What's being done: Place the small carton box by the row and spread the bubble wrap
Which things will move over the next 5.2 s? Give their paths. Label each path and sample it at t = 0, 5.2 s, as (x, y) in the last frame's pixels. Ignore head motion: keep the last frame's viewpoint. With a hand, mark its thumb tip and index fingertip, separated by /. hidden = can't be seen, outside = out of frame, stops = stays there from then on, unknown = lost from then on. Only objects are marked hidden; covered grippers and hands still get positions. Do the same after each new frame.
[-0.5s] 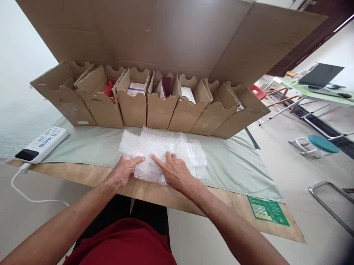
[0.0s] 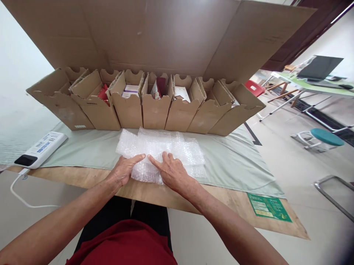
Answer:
right hand: (167, 167)/(149, 155) (161, 153)/(158, 152)

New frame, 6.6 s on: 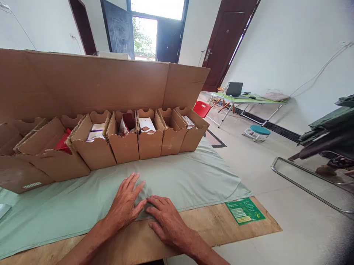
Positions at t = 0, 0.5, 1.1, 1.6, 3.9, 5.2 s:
small cardboard carton holding a Super Meal pack: (192, 130) (192, 130) (192, 130) (192, 130) (193, 165) (164, 185)
left hand: (142, 198)/(145, 185) (147, 203)/(148, 187) (145, 202)/(147, 187) (145, 205)/(146, 188) (188, 188)/(176, 168) (144, 221)/(130, 178)
right hand: (150, 225)/(144, 213) (152, 226)/(145, 213) (149, 229)/(143, 214) (185, 167)/(186, 160) (218, 143)/(204, 147) (172, 195)/(148, 173)

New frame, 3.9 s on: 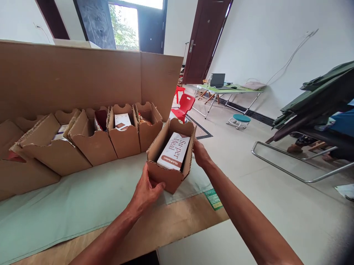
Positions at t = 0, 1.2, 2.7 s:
small cardboard carton holding a Super Meal pack: (171, 157) (133, 181) (145, 164)
left hand: (163, 180)/(153, 162) (112, 221)/(98, 178) unknown
right hand: (192, 133)/(182, 137) (138, 191)/(116, 171) (159, 176)/(162, 168)

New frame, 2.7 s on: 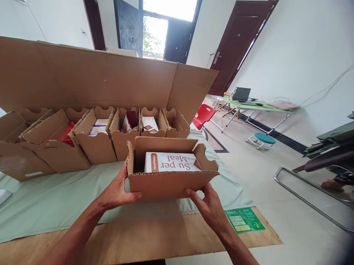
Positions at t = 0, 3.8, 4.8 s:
small cardboard carton holding a Super Meal pack: (170, 170) hidden (198, 154)

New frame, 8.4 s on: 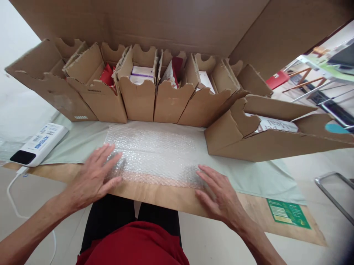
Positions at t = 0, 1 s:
single bubble wrap sheet: (156, 155) (160, 161)
left hand: (119, 174)/(122, 154) (123, 150)/(121, 142)
right hand: (199, 188)/(195, 171) (205, 167)/(206, 155)

